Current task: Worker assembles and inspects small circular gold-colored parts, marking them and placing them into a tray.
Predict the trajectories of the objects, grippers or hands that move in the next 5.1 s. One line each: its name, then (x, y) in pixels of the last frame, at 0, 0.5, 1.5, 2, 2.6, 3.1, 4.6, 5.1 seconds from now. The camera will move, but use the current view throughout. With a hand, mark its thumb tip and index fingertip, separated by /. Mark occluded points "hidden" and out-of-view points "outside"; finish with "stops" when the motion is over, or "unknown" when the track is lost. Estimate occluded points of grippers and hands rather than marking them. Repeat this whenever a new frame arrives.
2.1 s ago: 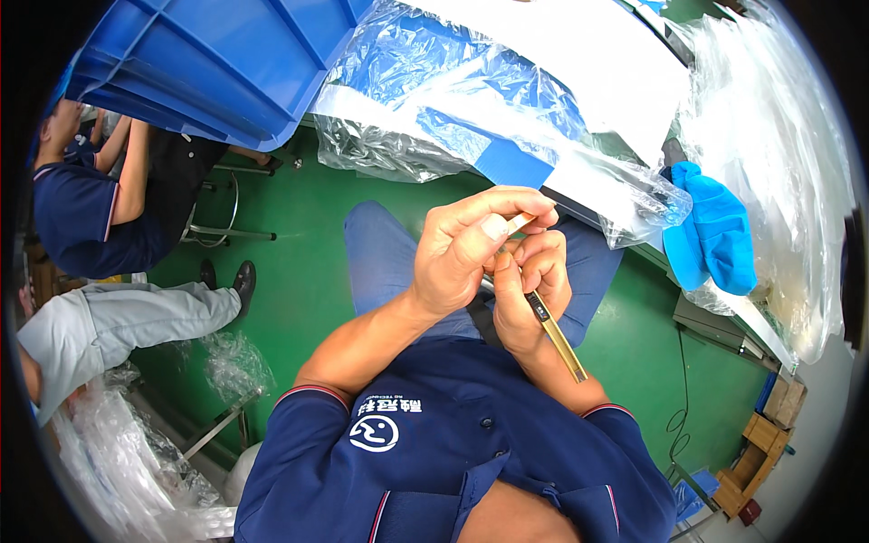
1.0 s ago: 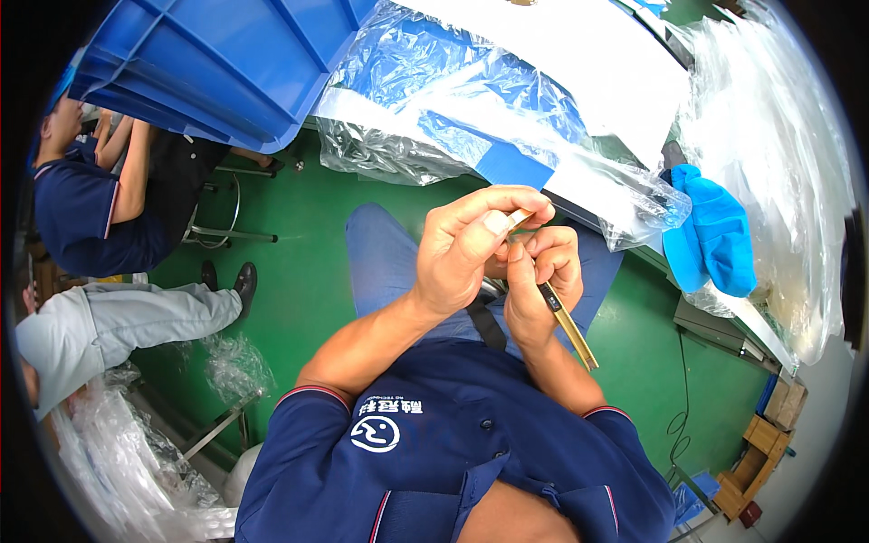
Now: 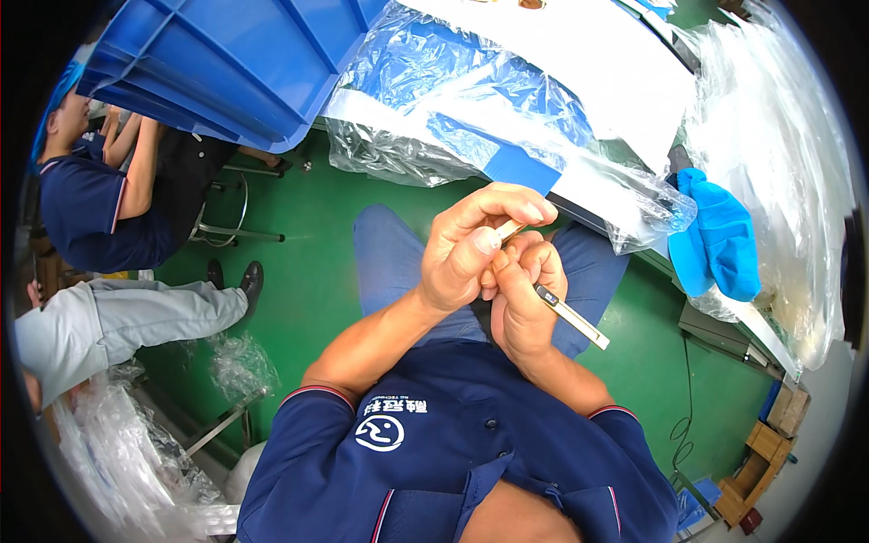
slim metal utility knife: (563, 310) (563, 296) (569, 305) (571, 288) (571, 282) (564, 290) (554, 303) (550, 300)
round gold lid: (505, 231) (497, 229) (505, 224) (492, 226) (481, 212) (480, 227) (493, 228) (489, 230)
left hand: (488, 229)/(532, 217) (484, 230)/(525, 210) (484, 226)/(532, 210) (436, 210)/(516, 186) (411, 178)/(490, 176) (453, 192)/(506, 195) (481, 223)/(517, 217) (480, 226)/(509, 227)
right hand: (502, 257)/(528, 278) (504, 253)/(526, 268) (510, 248)/(536, 267) (512, 252)/(538, 265) (512, 253)/(538, 263) (507, 254)/(535, 260) (496, 250)/(522, 263) (492, 255)/(518, 265)

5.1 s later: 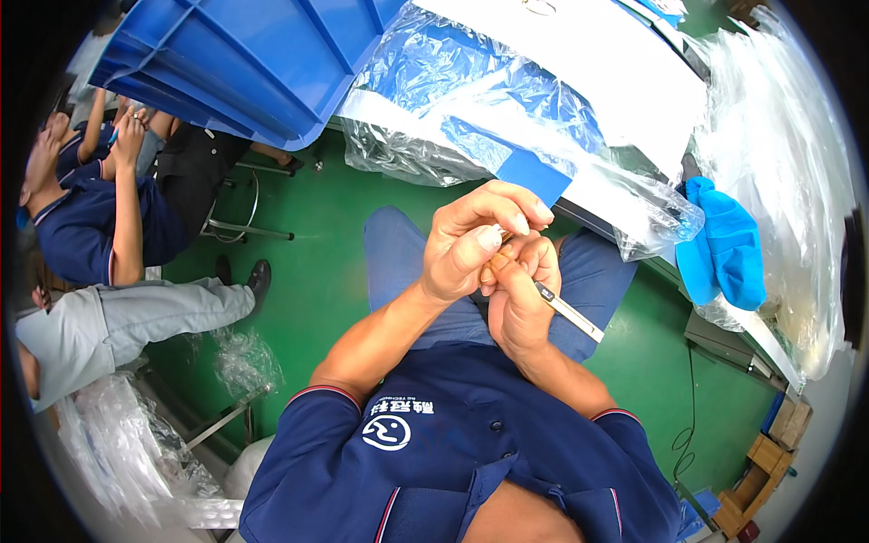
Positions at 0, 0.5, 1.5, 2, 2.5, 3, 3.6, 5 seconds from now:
slim metal utility knife: (558, 304) (561, 286) (563, 292) (562, 294) (560, 302) (564, 294) (560, 295) (567, 261)
round gold lid: (501, 233) (500, 226) (504, 228) (502, 228) (505, 232) (503, 232) (499, 232) (488, 216)
left hand: (492, 229)/(521, 231) (481, 226)/(521, 206) (487, 220)/(519, 214) (493, 229)/(522, 222) (494, 232)/(524, 225) (495, 230)/(522, 227) (488, 228)/(520, 227) (452, 185)/(517, 166)
right hand: (502, 258)/(527, 269) (511, 249)/(533, 258) (508, 245)/(534, 259) (505, 249)/(530, 263) (505, 249)/(531, 267) (512, 247)/(534, 262) (504, 255)/(528, 266) (524, 230)/(545, 241)

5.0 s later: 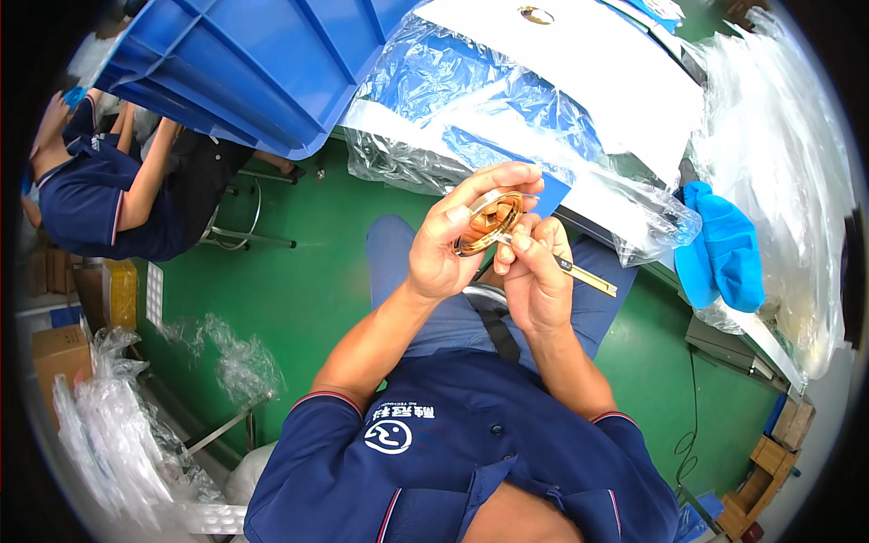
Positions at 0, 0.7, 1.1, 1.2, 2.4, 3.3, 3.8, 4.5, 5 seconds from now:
slim metal utility knife: (566, 267) (580, 292) (522, 274) (510, 272) (493, 270) (553, 271) (605, 272) (626, 206) (545, 277)
round gold lid: (489, 224) (444, 185) (485, 241) (467, 233) outside hidden hidden hidden hidden
left hand: (454, 195)/(516, 176) (391, 149)/(443, 126) (505, 253)/(522, 215) (488, 257)/(516, 215) outside outside (209, 16)/outside (392, 236)/(381, 216) (418, 279)/(391, 254)
right hand: (524, 238)/(545, 248) (520, 257)/(539, 273) (484, 268)/(485, 260) (477, 266)/(481, 260) (469, 276)/(482, 275) (476, 280)/(488, 277) (556, 285)/(567, 277) (589, 193)/(586, 213) (501, 280)/(501, 286)

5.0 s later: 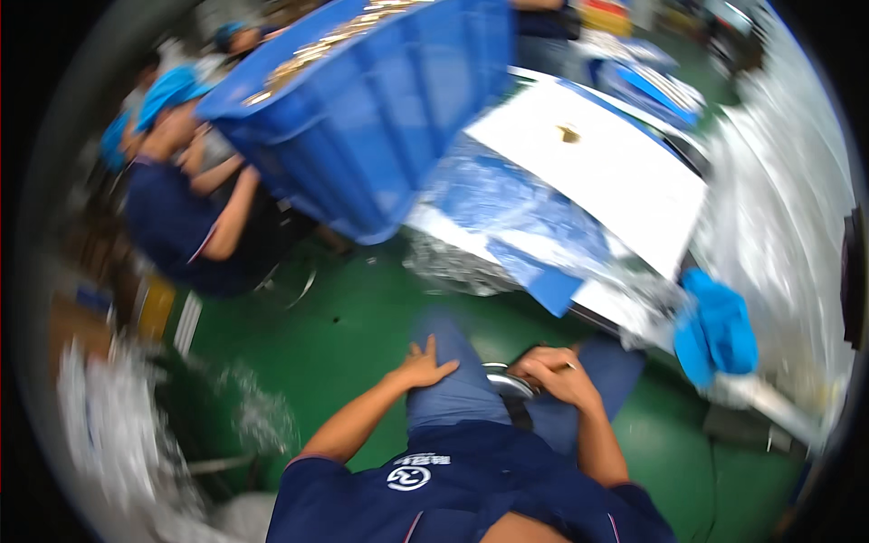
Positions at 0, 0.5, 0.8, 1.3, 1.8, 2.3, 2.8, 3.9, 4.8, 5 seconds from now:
slim metal utility knife: (563, 365) (538, 374) (532, 378) (536, 372) (535, 367) (540, 368) (544, 364) (558, 365) (587, 339) (590, 340)
round gold lid: (568, 133) (568, 133) (568, 133) (574, 133) (567, 139) (567, 138) (567, 141) (453, 288) (487, 307) (496, 311)
left hand: (453, 363)/(431, 340) (556, 191)/(560, 181) (562, 122)/(565, 118) (576, 141)/(563, 135) (581, 138)/(562, 130) (583, 149)/(562, 130) (570, 139)/(564, 124) (433, 275)/(469, 243) (454, 272)/(508, 267) (474, 282)/(518, 278)
right hand: (526, 365)/(525, 372) (516, 369)/(514, 374) (511, 371)/(513, 373) (516, 366)/(511, 366) (515, 365)/(510, 365) (516, 364)/(515, 370) (521, 360)/(522, 369) (517, 370)/(520, 364) (570, 321)/(570, 303) (566, 321)/(573, 305)

